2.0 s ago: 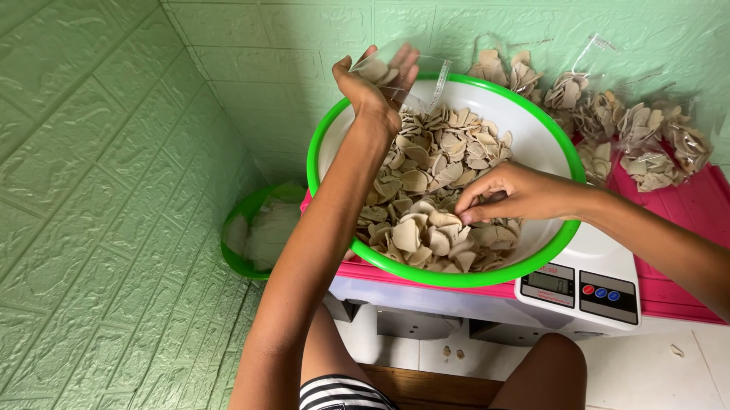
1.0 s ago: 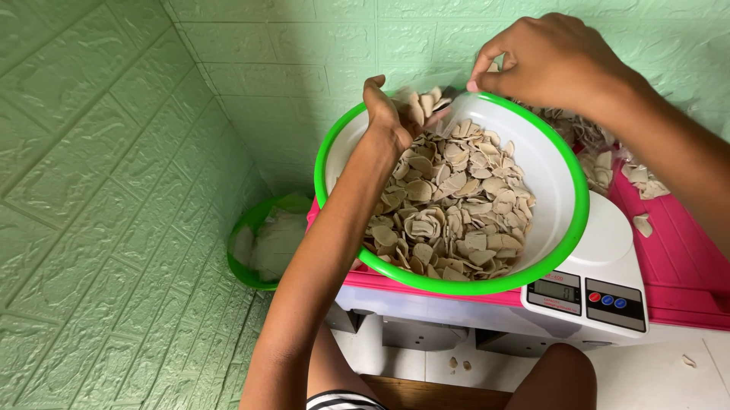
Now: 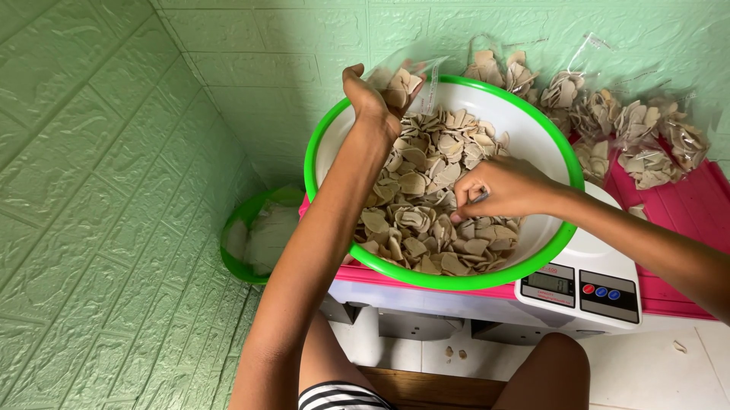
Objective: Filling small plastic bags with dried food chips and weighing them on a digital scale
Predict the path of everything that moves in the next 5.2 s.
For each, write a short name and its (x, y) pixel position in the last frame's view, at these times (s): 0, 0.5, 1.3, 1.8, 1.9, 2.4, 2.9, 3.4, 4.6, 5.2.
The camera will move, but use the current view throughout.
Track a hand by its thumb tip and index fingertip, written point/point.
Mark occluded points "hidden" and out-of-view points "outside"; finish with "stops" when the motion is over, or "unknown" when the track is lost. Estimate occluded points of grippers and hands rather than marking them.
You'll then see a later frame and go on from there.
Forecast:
metal spoon: (462, 211) (454, 223) (462, 208) (507, 78) (476, 82) (475, 14) (545, 27) (526, 15) (564, 24) outside
small clear plastic bag of chips: (406, 84) (407, 86) (405, 89) (411, 95) (417, 94) (411, 82) (463, 90) (470, 109) (496, 88) (670, 155)
left hand: (365, 70)/(396, 61) (365, 70)/(389, 66) (360, 73)/(392, 68) (363, 75)/(407, 69) (380, 69)/(409, 81) (377, 72)/(393, 67) (444, 97)/(428, 73) (454, 122)/(453, 101) (489, 91)/(483, 72) (495, 88)/(510, 53)
right hand: (454, 220)/(467, 217) (447, 235)/(460, 233) (474, 206)/(470, 213) (517, 79)/(520, 76) (489, 77)/(491, 74) (454, 53)/(476, 80) (495, 70)/(512, 66) (512, 67)/(512, 66) (497, 70)/(527, 66) (689, 156)/outside

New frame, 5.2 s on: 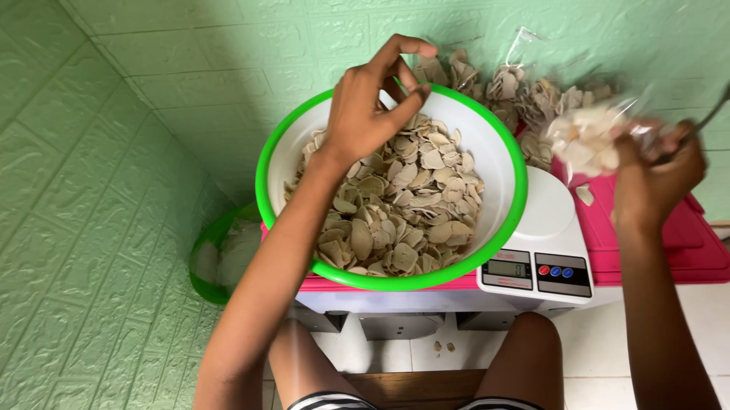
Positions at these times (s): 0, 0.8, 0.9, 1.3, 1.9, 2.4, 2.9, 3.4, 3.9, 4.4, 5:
metal spoon: (705, 121) (679, 176) (679, 183) (663, 189) (507, 123) (401, 233) (404, 235) (436, 208) (647, 182) (583, 192) (624, 149)
small clear plastic bag of chips: (593, 138) (545, 192) stops
left hand: (422, 89)/(429, 56) (414, 91)/(429, 74) (415, 88)/(428, 76) (408, 79)/(424, 78) (385, 63)/(395, 73) (377, 64)/(389, 76) (379, 66)/(390, 75) (377, 64)/(388, 77) (391, 65)/(402, 79) (397, 69)/(406, 87) (403, 74)/(409, 87)
right hand: (617, 136)/(661, 154) (641, 208)/(634, 202) (654, 216)/(635, 206) (640, 218)/(630, 215) (537, 147)/(519, 139) (415, 220)/(402, 226) (411, 230)/(402, 235) (464, 202)/(443, 204) (680, 180)/(661, 175) (605, 194)/(593, 188) (648, 151)/(635, 147)

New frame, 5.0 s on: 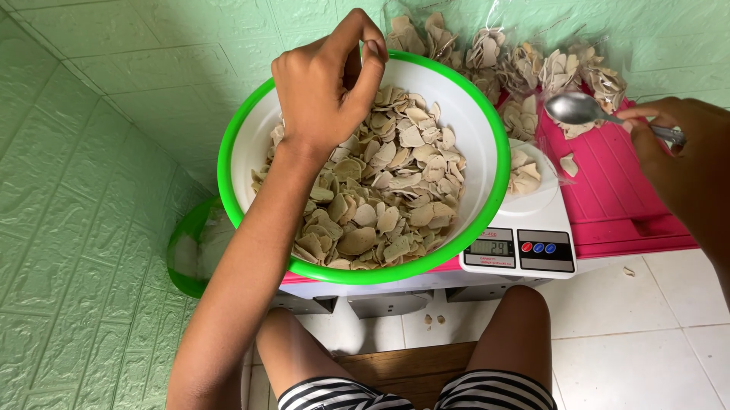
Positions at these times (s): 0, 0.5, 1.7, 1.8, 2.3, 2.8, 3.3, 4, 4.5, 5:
metal spoon: (610, 118) (456, 145) (394, 202) (397, 200) (396, 198) (379, 193) (401, 175) (628, 152) (602, 145) (592, 119)
left hand: (367, 45)/(376, 60) (359, 41)/(368, 58) (360, 46)/(362, 57) (361, 47)/(364, 58) (358, 47)/(363, 57) (357, 49)/(360, 56) (356, 47)/(361, 55) (363, 48)/(370, 60) (370, 53)/(378, 65) (369, 52)/(377, 63)
right hand: (636, 120)/(622, 116) (488, 148)/(470, 142) (412, 192)/(400, 199) (409, 194)/(397, 201) (411, 190)/(396, 196) (394, 184)/(378, 191) (419, 173)/(402, 170) (657, 153)/(642, 146) (629, 148)/(609, 140) (620, 127)/(600, 115)

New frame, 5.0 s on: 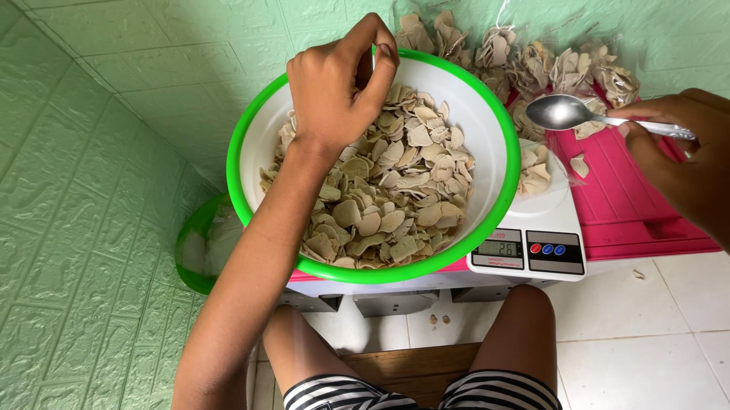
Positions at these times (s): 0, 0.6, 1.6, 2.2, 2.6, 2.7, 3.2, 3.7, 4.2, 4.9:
metal spoon: (605, 120) (478, 153) (367, 157) (359, 161) (347, 161) (356, 161) (346, 168) (350, 163) (357, 153) (355, 170)
left hand: (379, 52)/(387, 63) (374, 46)/(377, 58) (356, 43)/(361, 53) (352, 41)/(357, 51) (351, 39)/(357, 50) (351, 39)/(357, 51) (346, 39)/(352, 51) (343, 34)/(350, 48) stops
right hand: (634, 128)/(613, 116) (508, 154)/(494, 147) (383, 149)/(369, 149) (368, 156)/(363, 161) (355, 155)/(361, 161) (362, 149)/(369, 160) (353, 163)/(361, 168) (356, 162)/(360, 164) (369, 144)/(361, 146) (361, 163)/(365, 165)

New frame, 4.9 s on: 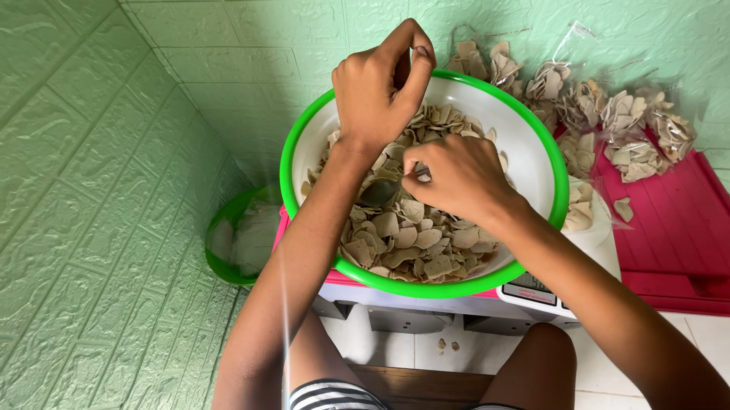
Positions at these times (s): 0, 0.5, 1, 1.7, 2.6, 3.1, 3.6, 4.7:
metal spoon: (399, 181) (403, 182) (389, 178) (392, 180) (407, 167) (404, 165) (402, 169) (715, 179)
right hand: (407, 175)/(410, 177) (412, 176)/(407, 177) (407, 173)/(413, 178) (403, 181)/(403, 188) (414, 163)/(408, 167) (415, 162)/(404, 165) (412, 167)/(402, 170) outside

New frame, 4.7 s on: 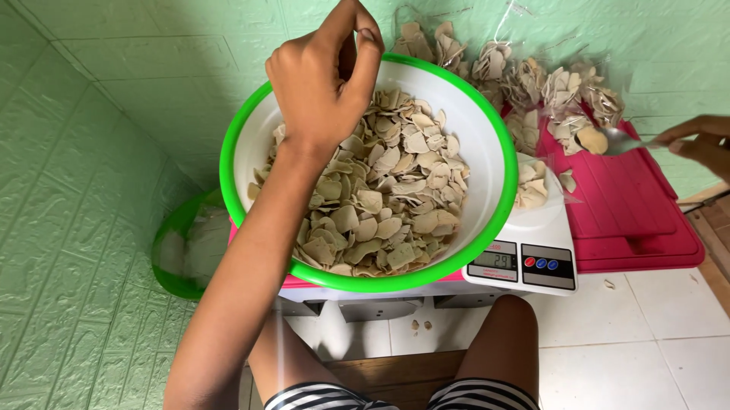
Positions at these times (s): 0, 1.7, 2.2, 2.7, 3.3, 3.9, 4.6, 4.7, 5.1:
metal spoon: (643, 145) (585, 120) (671, 61) (562, 64) (522, 81) (528, 77) (527, 78) (523, 85) (540, 54)
small clear plastic bag of chips: (536, 183) (554, 173) (648, 102) (545, 110) (528, 123) (534, 128) (541, 132) (541, 131) (537, 107)
right hand: (670, 145)/(657, 143) (583, 156)/(588, 156) (690, 58)/(691, 58) (591, 85)/(581, 84) (515, 119)/(531, 103) (529, 107)/(531, 85) (535, 117)/(541, 76) (535, 120)/(536, 84) (557, 91)/(564, 84)

